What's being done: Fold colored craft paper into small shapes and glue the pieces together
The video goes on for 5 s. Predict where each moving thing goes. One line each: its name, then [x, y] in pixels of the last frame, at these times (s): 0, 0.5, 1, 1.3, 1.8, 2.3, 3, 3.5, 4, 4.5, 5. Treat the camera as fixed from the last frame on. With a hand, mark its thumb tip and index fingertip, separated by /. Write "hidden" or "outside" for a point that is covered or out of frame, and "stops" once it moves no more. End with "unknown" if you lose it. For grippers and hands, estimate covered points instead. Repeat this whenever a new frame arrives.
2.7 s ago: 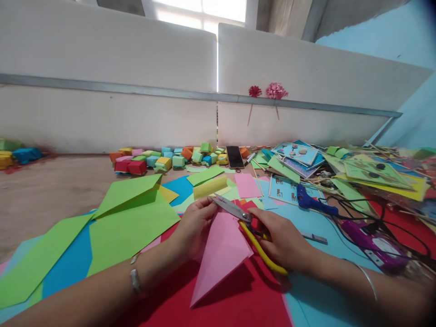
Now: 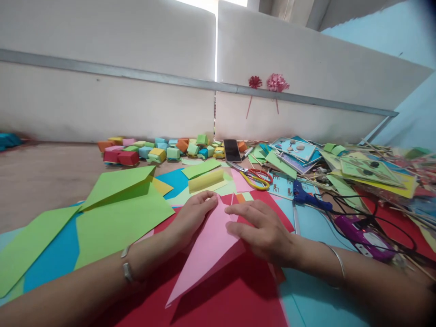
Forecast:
creased pink paper square: [210, 243] [237, 201] [236, 217] [227, 203] [236, 186] [227, 209] [231, 215] [229, 219] [240, 181] [221, 190] [229, 210]
left hand: [222, 196]/[217, 203] [205, 174]/[219, 190] [231, 218]/[228, 196] [223, 206]/[219, 186] [200, 172]/[212, 176] [225, 202]/[211, 178] [218, 208]/[223, 212] [229, 231]/[230, 220] [224, 198]/[214, 183] [213, 195]/[211, 186] [227, 206]/[221, 200]
right hand: [238, 225]/[230, 229] [258, 200]/[250, 202] [256, 193]/[254, 184] [252, 191]/[241, 173] [252, 189]/[247, 187] [243, 208]/[240, 191] [244, 201]/[239, 191] [242, 209]/[240, 215] [253, 192]/[255, 186] [249, 193]/[241, 176] [241, 208]/[239, 214]

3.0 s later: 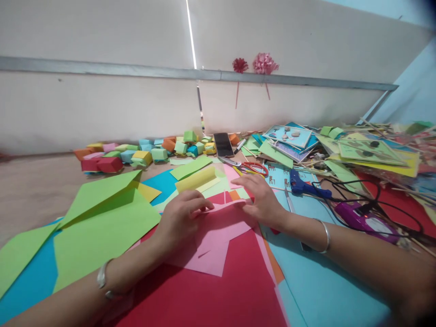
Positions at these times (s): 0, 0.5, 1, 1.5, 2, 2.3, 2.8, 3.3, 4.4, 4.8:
creased pink paper square: [223, 216] [222, 220] [230, 178] [210, 190] [220, 212] [217, 220] [218, 205] [221, 209] [221, 205] [222, 205]
left hand: [208, 210]/[214, 213] [223, 232]/[224, 221] [212, 199]/[202, 183] [201, 196]/[200, 187] [217, 207]/[212, 201] [208, 209]/[209, 198] [211, 206]/[213, 188] [208, 210]/[221, 209] [210, 202]/[210, 209] [206, 201]/[207, 199]
right hand: [237, 199]/[231, 189] [235, 207]/[235, 214] [245, 189]/[246, 182] [241, 190]/[231, 173] [231, 209]/[230, 216] [231, 217]/[232, 222] [237, 212]/[235, 214] [241, 198]/[238, 207] [239, 195]/[235, 188] [238, 194]/[237, 194]

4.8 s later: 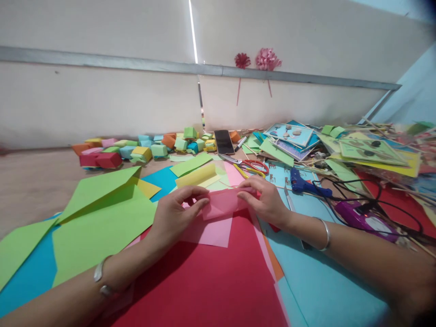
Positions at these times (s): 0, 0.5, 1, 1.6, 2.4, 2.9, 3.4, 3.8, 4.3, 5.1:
creased pink paper square: [222, 203] [222, 197] [223, 196] [223, 205] [219, 211] [219, 211] [219, 210] [221, 211] [205, 213] [203, 212]
left hand: [207, 198]/[208, 196] [202, 193]/[202, 188] [201, 191]/[201, 186] [206, 197]/[205, 195] [207, 208]/[211, 217] [203, 210]/[209, 218] [211, 225]/[229, 220] [209, 212]/[222, 220] [235, 265]/[234, 223] [237, 269]/[233, 225]
right hand: [238, 191]/[238, 192] [245, 184]/[243, 186] [247, 180]/[246, 187] [248, 183]/[248, 190] [240, 195]/[241, 202] [239, 198]/[240, 203] [238, 198]/[240, 203] [238, 198]/[241, 203] [238, 198]/[241, 203] [238, 195]/[243, 205]

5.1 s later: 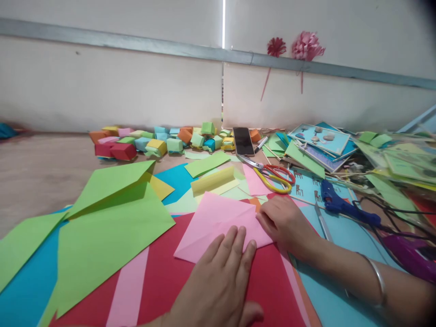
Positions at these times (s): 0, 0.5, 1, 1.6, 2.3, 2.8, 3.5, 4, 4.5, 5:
creased pink paper square: [219, 223] [220, 222] [219, 221] [234, 224] [235, 224] [236, 224] [243, 220] [241, 221] [239, 220] [245, 226]
left hand: [260, 306]/[253, 244] [260, 308]/[253, 243] [263, 312]/[248, 241] [223, 223]/[224, 220] [216, 218]/[218, 227] [223, 222]/[224, 234] [245, 215]/[237, 222] [243, 226]/[250, 217] [244, 244]/[251, 219] [245, 252]/[253, 211]
right hand: [261, 208]/[266, 222] [261, 210]/[266, 224] [260, 211]/[264, 222] [262, 211]/[266, 223] [263, 209]/[266, 220] [262, 210]/[266, 219] [266, 209]/[265, 217] [264, 206]/[264, 212] [257, 222]/[257, 229] [264, 264]/[265, 268]

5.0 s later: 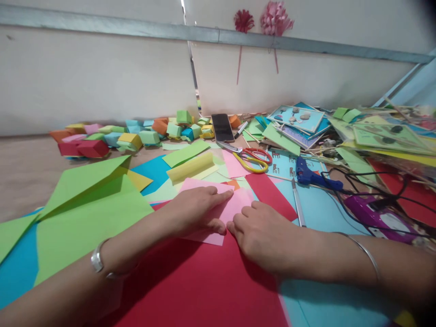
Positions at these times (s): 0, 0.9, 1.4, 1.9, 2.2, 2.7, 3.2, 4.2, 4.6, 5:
creased pink paper square: [223, 205] [225, 205] [225, 205] [220, 205] [222, 205] [227, 202] [214, 195] [216, 186] [215, 185] [212, 191]
left hand: [224, 228]/[232, 192] [225, 227]/[231, 192] [222, 222]/[229, 194] [182, 214]/[212, 190] [210, 183]/[211, 186] [217, 194]/[216, 201] [211, 184]/[217, 198] [213, 194]/[214, 185] unknown
right hand: [239, 234]/[241, 238] [258, 228]/[257, 237] [251, 235]/[243, 229] [251, 234]/[251, 239] [251, 233]/[240, 224] [249, 230]/[245, 233] [231, 202]/[229, 205] [233, 201]/[222, 203] [232, 200]/[226, 203] [236, 200]/[231, 203]

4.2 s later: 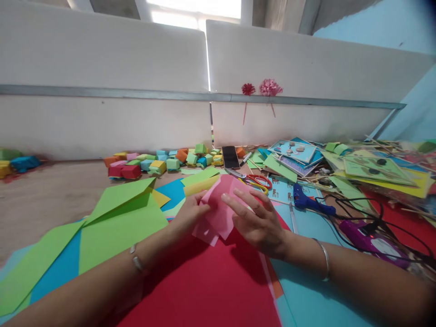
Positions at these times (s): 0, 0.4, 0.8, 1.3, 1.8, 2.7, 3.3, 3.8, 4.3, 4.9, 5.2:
creased pink paper square: [223, 203] [223, 202] [220, 208] [225, 198] [226, 198] [233, 203] [230, 207] [230, 210] [225, 219] stops
right hand: [236, 215]/[228, 217] [235, 215]/[231, 217] [238, 215]/[235, 218] [242, 201]/[248, 212] [242, 199]/[245, 201] [238, 204]/[244, 203] [246, 194]/[245, 196] [248, 193]/[247, 198] [245, 202]/[243, 207] [241, 210]/[239, 215] [240, 213]/[239, 217]

